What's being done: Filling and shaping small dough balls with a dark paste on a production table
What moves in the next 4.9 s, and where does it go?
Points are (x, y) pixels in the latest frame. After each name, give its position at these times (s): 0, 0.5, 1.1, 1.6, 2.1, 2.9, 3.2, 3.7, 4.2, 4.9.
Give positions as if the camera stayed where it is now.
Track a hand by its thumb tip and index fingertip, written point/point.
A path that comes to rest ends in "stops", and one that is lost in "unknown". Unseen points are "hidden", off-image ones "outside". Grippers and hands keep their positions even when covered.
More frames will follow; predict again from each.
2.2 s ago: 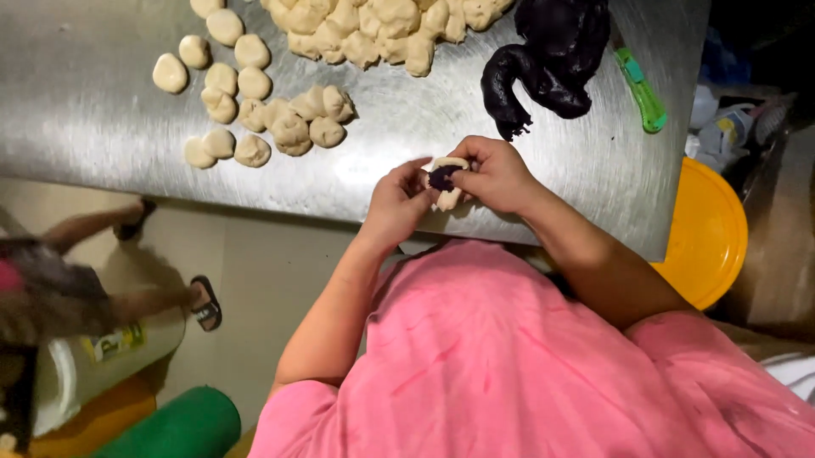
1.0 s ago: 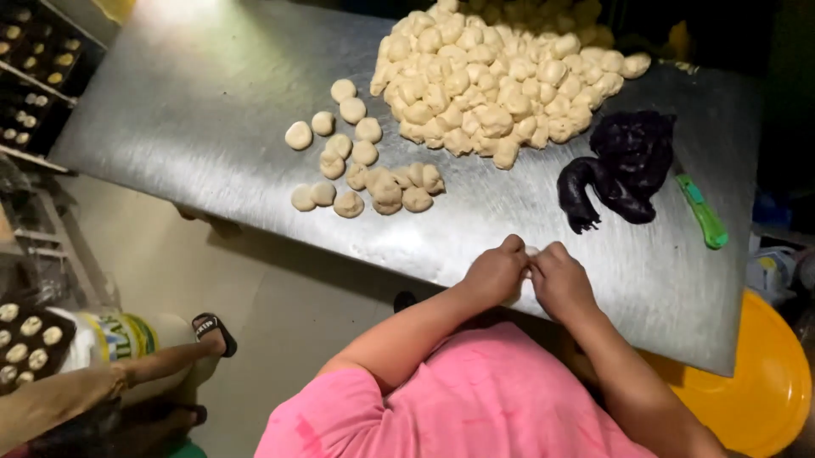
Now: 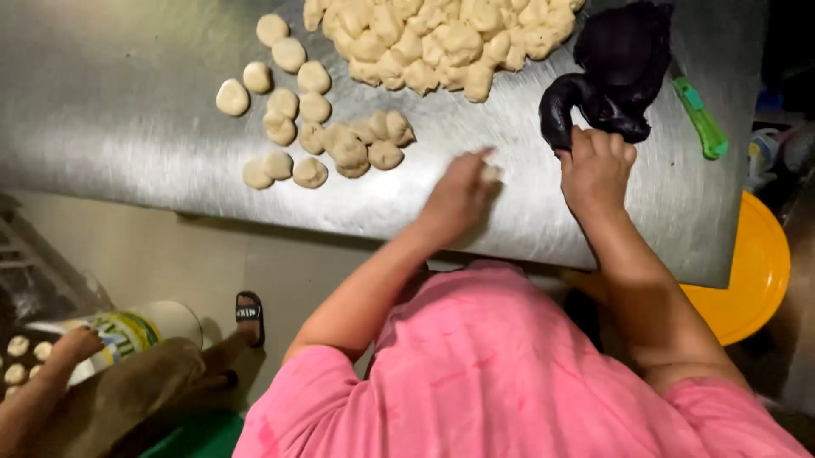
small dough ball: (489, 174) (328, 114) stops
small dough ball: hidden (425, 50) (485, 213) (521, 195) (508, 216) (512, 210) (453, 190) (472, 157) (365, 107) (365, 107)
small dough ball: hidden hidden hidden hidden hidden hidden hidden hidden (471, 11) (517, 217)
piece of dark purple paste: (563, 148) (640, 208) (608, 177) (525, 191) hidden hidden hidden hidden hidden hidden
piece of dark purple paste: hidden hidden hidden hidden hidden hidden hidden (571, 144) (621, 158) (564, 222)
left hand: (490, 180)/(489, 152) (441, 67)/(432, 55) (481, 222)/(482, 206) (509, 199)/(523, 180) (497, 220)/(510, 191) (506, 213)/(507, 209) (457, 201)/(450, 178) (467, 149)/(465, 129) (482, 37)/(488, 7) (530, 212)/(519, 210)
right hand: (560, 152)/(574, 126) (630, 203)/(655, 198) (611, 174)/(599, 156) (526, 190)/(527, 196) (505, 240)/(509, 208) (517, 212)/(515, 202) (468, 175)/(466, 164) (563, 152)/(578, 133) (610, 156)/(621, 148) (566, 226)/(553, 187)

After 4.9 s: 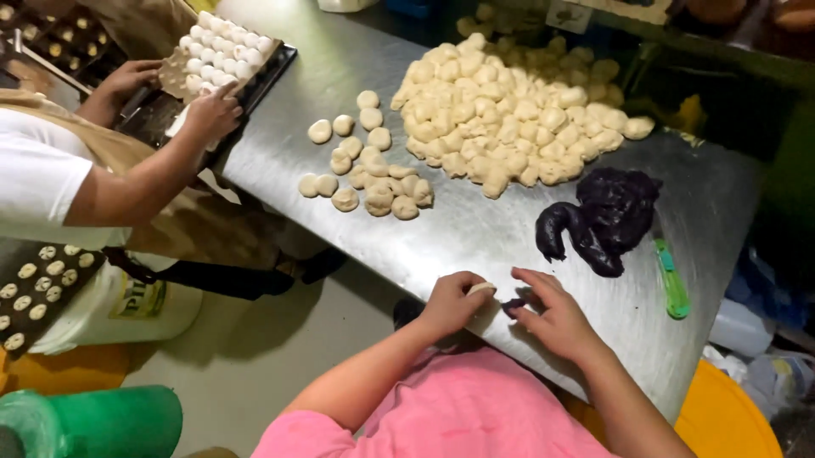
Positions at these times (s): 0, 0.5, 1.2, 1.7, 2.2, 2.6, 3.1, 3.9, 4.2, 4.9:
small dough ball: (481, 291) (468, 287) (455, 287) (474, 285) (478, 276) (487, 277) (479, 275) hidden hidden hidden
small dough ball: hidden hidden hidden hidden hidden hidden hidden (461, 91) (462, 84) (497, 268)
piece of dark purple paste: (513, 307) (476, 296) (461, 291) hidden hidden hidden hidden hidden hidden hidden
piece of dark purple paste: hidden hidden hidden hidden hidden hidden (617, 271) (582, 313) (578, 313) (516, 280)
left hand: (492, 290)/(487, 288) (464, 286)/(470, 277) (452, 283)/(453, 277) (471, 292)/(470, 291) (476, 284)/(473, 280) (474, 267)/(478, 254) (474, 276)/(479, 255) (464, 111)/(471, 98) (468, 84)/(469, 84) (494, 268)/(503, 265)
right hand: (515, 311)/(514, 274) (481, 299)/(474, 274) (468, 321)/(464, 277) (481, 290)/(476, 287) (482, 287)/(486, 280) (496, 292)/(500, 279) (613, 278)/(624, 269) (578, 319)/(591, 304) (579, 315)/(587, 299) (518, 287)/(518, 251)

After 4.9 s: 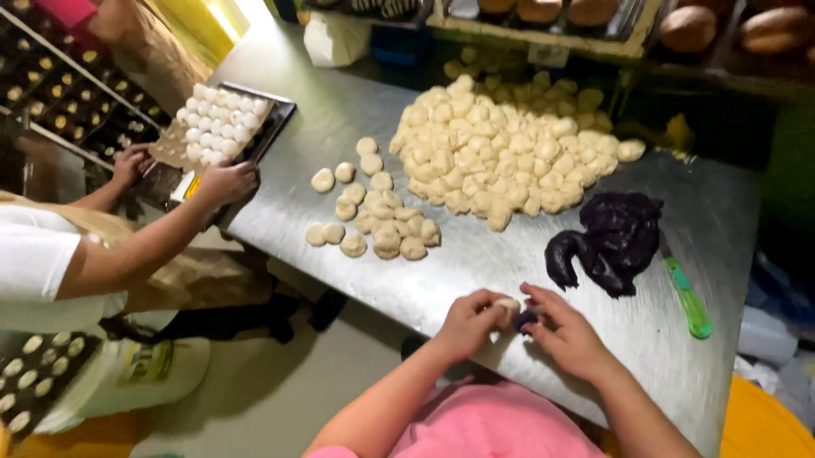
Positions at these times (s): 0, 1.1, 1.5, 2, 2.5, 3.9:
small dough ball: (506, 309) (501, 322) (503, 319) (460, 280) (462, 259) hidden
piece of dark purple paste: hidden hidden hidden hidden (618, 287) (637, 322)
left hand: (503, 310)/(511, 305) (501, 327)/(502, 326) (494, 325)/(494, 321) (455, 282)/(455, 276) (460, 258)/(460, 254) (496, 305)/(493, 306)
right hand: (529, 327)/(524, 290) (505, 327)/(508, 331) (516, 327)/(514, 324) (475, 271)/(480, 251) (605, 292)/(625, 271) (638, 321)/(628, 307)

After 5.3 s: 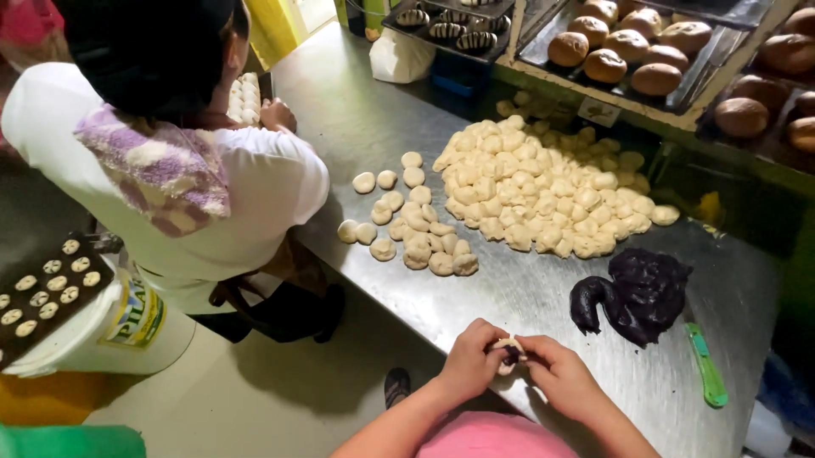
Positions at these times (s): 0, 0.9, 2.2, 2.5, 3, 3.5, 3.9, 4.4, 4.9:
small dough ball: (507, 354) (525, 370) (517, 287) (505, 276) (486, 259) stops
small dough ball: hidden hidden hidden (499, 224) (536, 294) (532, 351) (497, 312) (519, 355) (526, 366)
piece of dark purple paste: hidden hidden (593, 322) (608, 347) (650, 390) (538, 357) (501, 320) hidden hidden
left hand: (502, 350)/(508, 339) (519, 360)/(520, 361) (517, 290)/(520, 283) (506, 246)/(504, 235) (544, 301)/(543, 295) (524, 349)/(538, 340) (498, 314)/(504, 302) (511, 348)/(523, 342) (524, 369)/(525, 362)
right hand: (530, 363)/(515, 340) (525, 367)/(526, 364) (582, 321)/(601, 310) (600, 347)/(609, 347) (653, 389)/(649, 375) (540, 358)/(537, 325) (512, 344)/(513, 310) (531, 370)/(538, 348) (533, 370)/(529, 361)

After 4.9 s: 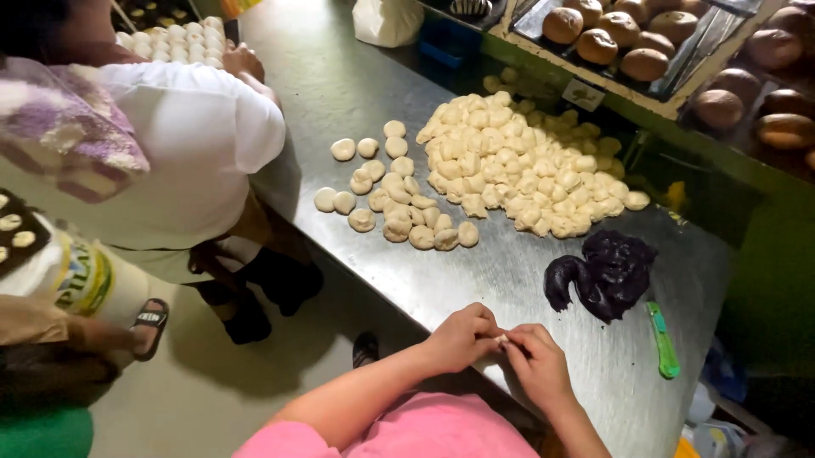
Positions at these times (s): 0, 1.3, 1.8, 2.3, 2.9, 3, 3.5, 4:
small dough ball: (502, 342) (481, 327) (432, 304) (349, 259) (320, 188) (315, 188) (316, 185) (343, 175)
left hand: (500, 345)/(501, 339) (432, 292)/(438, 281) (428, 299)/(435, 295) (339, 253)/(347, 241) (310, 182)/(311, 175) (304, 181)/(304, 174) (310, 180)/(307, 170) (331, 181)/(327, 163)
right hand: (508, 346)/(504, 338) (486, 292)/(499, 280) (462, 307)/(464, 290) (494, 335)/(528, 313) (498, 340)/(532, 320) (496, 339)/(529, 318) stops

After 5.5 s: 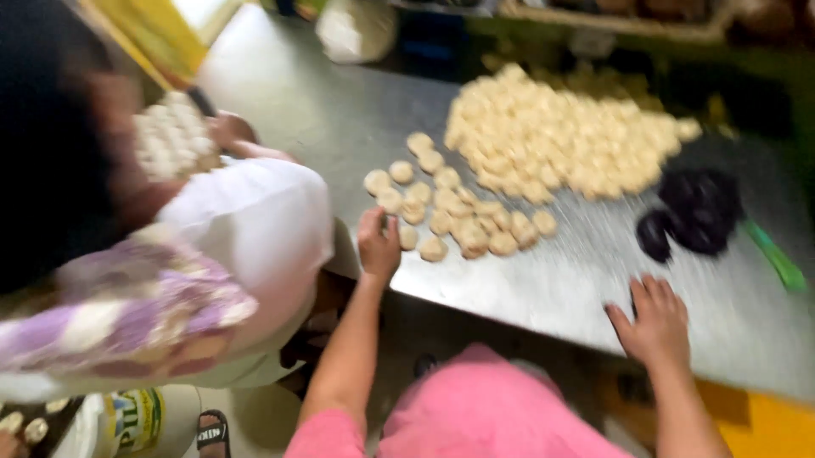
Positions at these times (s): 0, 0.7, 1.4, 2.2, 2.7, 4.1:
small dough ball: hidden (502, 124) (605, 252) (608, 274) (591, 301) (583, 297)
piece of dark purple paste: hidden hidden (693, 244) (599, 282) (588, 303) hidden
left hand: (391, 220)/(385, 210) (513, 128)/(507, 132) (599, 242)/(598, 233) (602, 269)/(611, 266) (590, 295)/(595, 285) (582, 306)/(577, 306)
right hand: (610, 309)/(634, 281) (613, 309)/(636, 283) (686, 251)/(696, 234) (612, 286)/(606, 263) (609, 317)/(597, 291) (591, 308)/(591, 304)

